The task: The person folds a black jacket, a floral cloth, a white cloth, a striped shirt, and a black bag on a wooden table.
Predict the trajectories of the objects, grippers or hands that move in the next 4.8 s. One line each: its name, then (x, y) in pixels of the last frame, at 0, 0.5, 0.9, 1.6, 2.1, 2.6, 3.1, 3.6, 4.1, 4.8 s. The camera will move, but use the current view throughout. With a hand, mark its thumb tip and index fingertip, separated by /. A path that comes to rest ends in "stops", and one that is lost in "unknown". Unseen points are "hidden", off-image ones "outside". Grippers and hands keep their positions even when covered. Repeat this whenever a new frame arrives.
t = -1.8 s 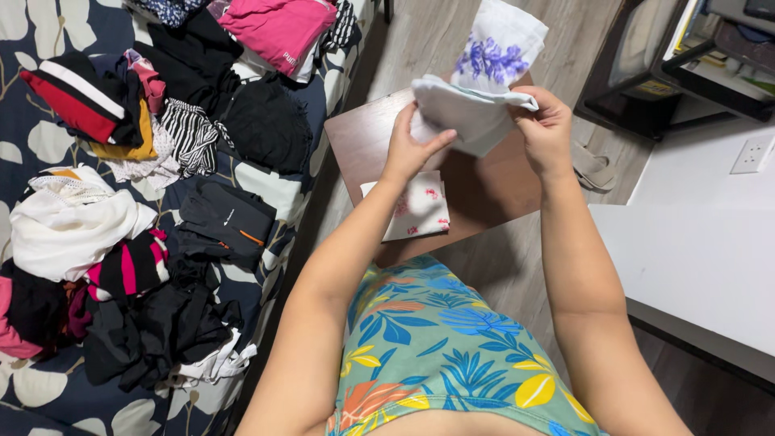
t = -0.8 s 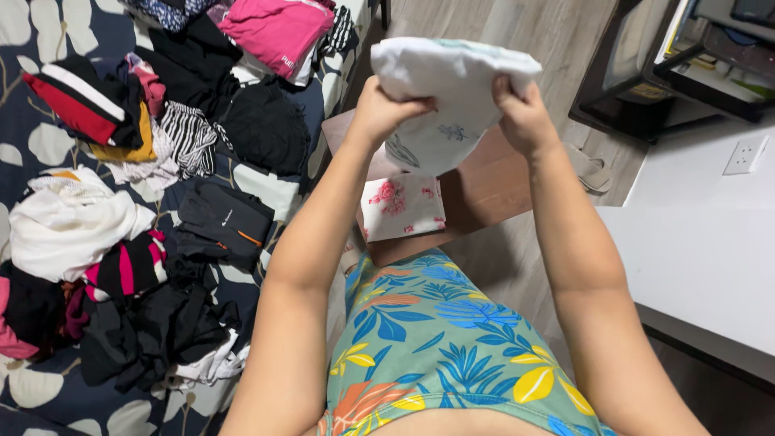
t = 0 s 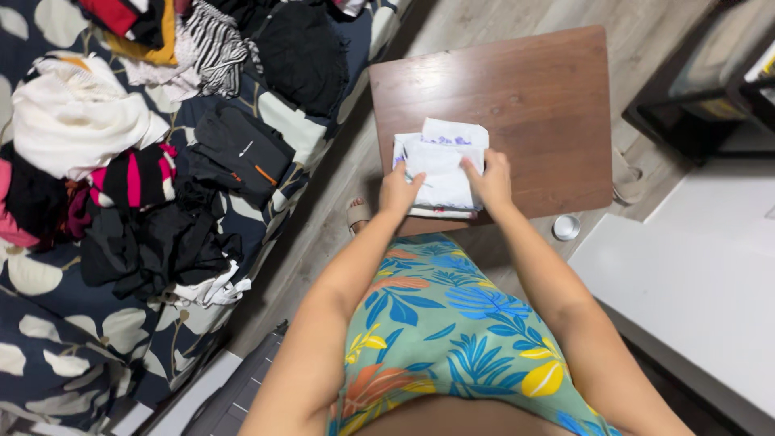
white cloth with purple flowers: (443, 166) (411, 187) (317, 158) (157, 38) stops
white cloth with pink flowers: (436, 211) (414, 227) (341, 200) hidden hidden hidden hidden hidden hidden hidden
pink, black and white striped shirt: (133, 177) (133, 177) (133, 177) (133, 177) (103, 103) (46, 61) (315, 2) outside outside (474, 137)
left hand: (425, 175)/(408, 166) (395, 202)/(383, 189) (308, 187)/(312, 171) (154, 106)/(139, 119) (121, 102)/(118, 103) outside (281, 49)/(270, 37) outside outside (407, 115)/(408, 114)
right hand: (465, 165)/(485, 156) (424, 188)/(421, 178) (327, 155)/(336, 131) (219, 21)/(225, 5) (198, 88)/(189, 66) (135, 59)/(128, 56) outside (459, 68)/(460, 51) outside (569, 206)/(553, 184)

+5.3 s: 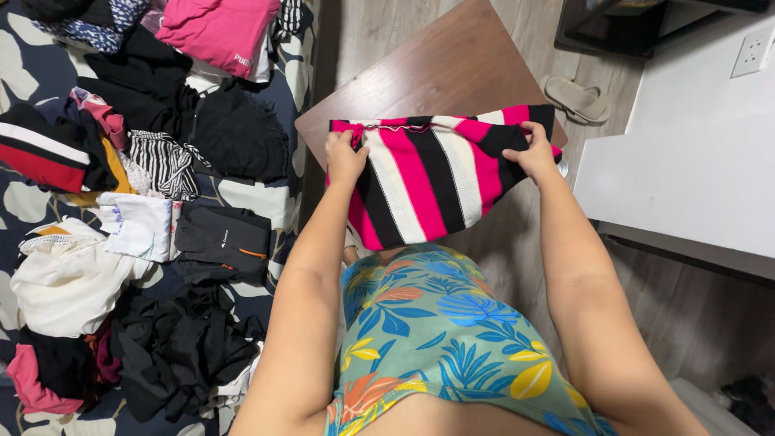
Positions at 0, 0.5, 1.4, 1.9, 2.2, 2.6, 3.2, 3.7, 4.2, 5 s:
pink, black and white striped shirt: (436, 176) (438, 180) (443, 112) (436, 132) (435, 133) (434, 129) (425, 113) (432, 118) (437, 117) (438, 134)
left hand: (369, 150)/(353, 133) (366, 158)/(353, 143) (326, 196)/(329, 186) (365, 200)/(365, 188) (354, 190)/(355, 185) (337, 130)/(335, 128) (291, 59)/(285, 57) (297, 130)/(301, 125) (311, 112)/(310, 108) (379, 208)/(377, 185)
right hand: (506, 153)/(521, 128) (501, 154)/(510, 110) (559, 153)/(553, 145) (484, 198)/(488, 176) (488, 192)/(488, 165) (492, 161)/(492, 156) (562, 54)/(549, 33) (563, 100)/(554, 81) (595, 60)/(585, 40) (494, 200)/(489, 172)

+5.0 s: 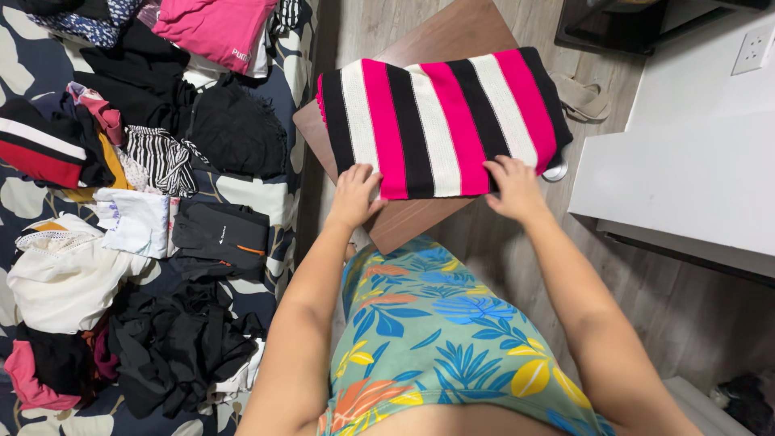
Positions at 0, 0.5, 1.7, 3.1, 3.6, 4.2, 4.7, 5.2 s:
pink, black and white striped shirt: (442, 126) (432, 143) (445, 93) (458, 137) (432, 120) (443, 136) (403, 158) (438, 163)
left hand: (380, 200)/(379, 178) (371, 135)/(365, 117) (280, 132)/(277, 115) (399, 161)/(397, 130) (403, 158)/(408, 131) (419, 162)/(411, 93) (382, 167)/(357, 134) (418, 161)/(386, 144)
right hand: (498, 195)/(494, 166) (497, 105)/(491, 81) (616, 56)/(612, 50) (460, 157)/(489, 164) (449, 154)/(442, 121) (465, 81)/(466, 44) (462, 134)/(451, 135) (466, 167)/(480, 137)

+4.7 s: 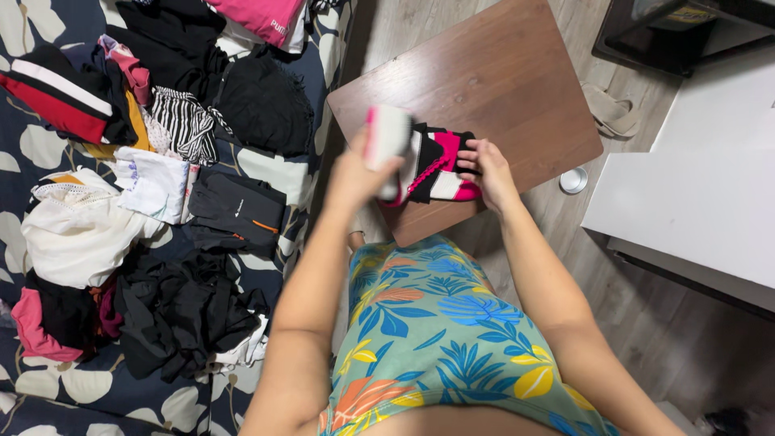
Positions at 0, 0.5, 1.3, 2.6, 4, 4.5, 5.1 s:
pink, black and white striped shirt: (421, 161) (454, 168) (286, 272) (172, 208) stops
black bag: (208, 312) (208, 312) (208, 312) (160, 293) outside (330, 74) (421, 81)
left hand: (398, 167)/(375, 132) (432, 164)/(402, 143) (280, 279)/(277, 239) (130, 340)/(115, 338) outside outside (220, 131)/(211, 105)
right hand: (481, 141)/(469, 141) (479, 174)/(496, 145) (318, 257)/(301, 233) (209, 244)/(178, 229) outside (468, 87)/(484, 56) (578, 137)/(577, 121)

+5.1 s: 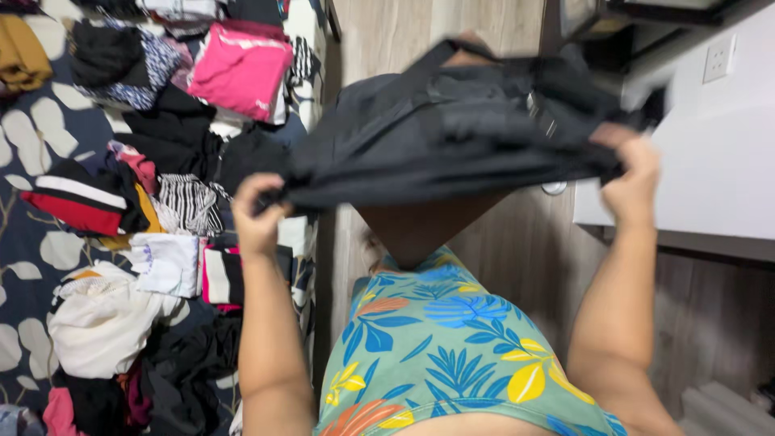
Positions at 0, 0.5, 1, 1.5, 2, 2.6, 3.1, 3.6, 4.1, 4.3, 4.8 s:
black bag: (454, 133) (444, 181) (443, 170) (431, 168) (473, 158) (460, 177) (438, 199) (447, 215) (441, 218) (439, 214) (432, 200)
left hand: (287, 206)/(280, 185) (317, 206)/(309, 197) (329, 215)/(330, 222) (320, 207)/(303, 201) (443, 215)/(447, 194) (365, 202)/(356, 185) (312, 239)/(303, 218) (317, 264)/(312, 240) (323, 275)/(320, 254) (319, 272)/(316, 251) (312, 267)/(306, 250)
right hand: (605, 156)/(601, 143) (562, 177)/(560, 164) (446, 195)/(453, 163) (441, 201)/(442, 171) (483, 169)/(488, 154) (446, 165)/(446, 138) (462, 263)/(443, 257) (487, 309)/(472, 305) (511, 299)/(496, 294) (512, 278)/(500, 262) (479, 139)/(488, 114)

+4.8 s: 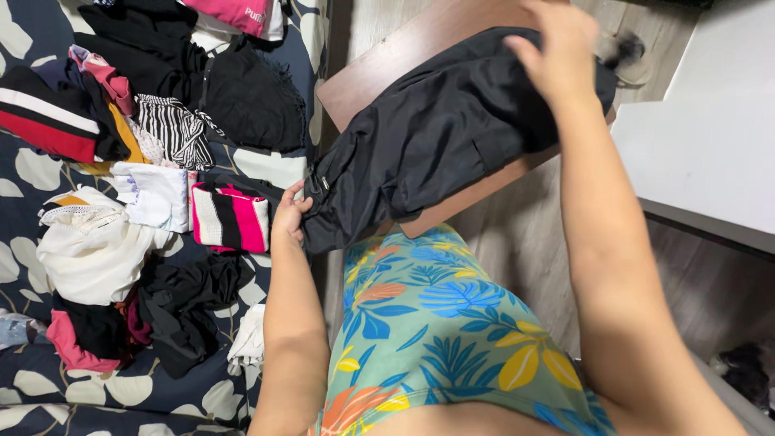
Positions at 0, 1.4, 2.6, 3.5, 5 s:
black bag: (448, 131) (468, 97) (448, 94) (445, 116) (429, 144)
left hand: (312, 199)/(305, 180) (464, 127)/(462, 89) (430, 175)/(448, 162) (436, 154)/(452, 128) (429, 164)/(413, 129)
right hand: (514, 53)/(531, 17) (572, 96)/(572, 85) (469, 186)/(461, 168) (456, 119)/(474, 113) (533, 73)/(532, 70)

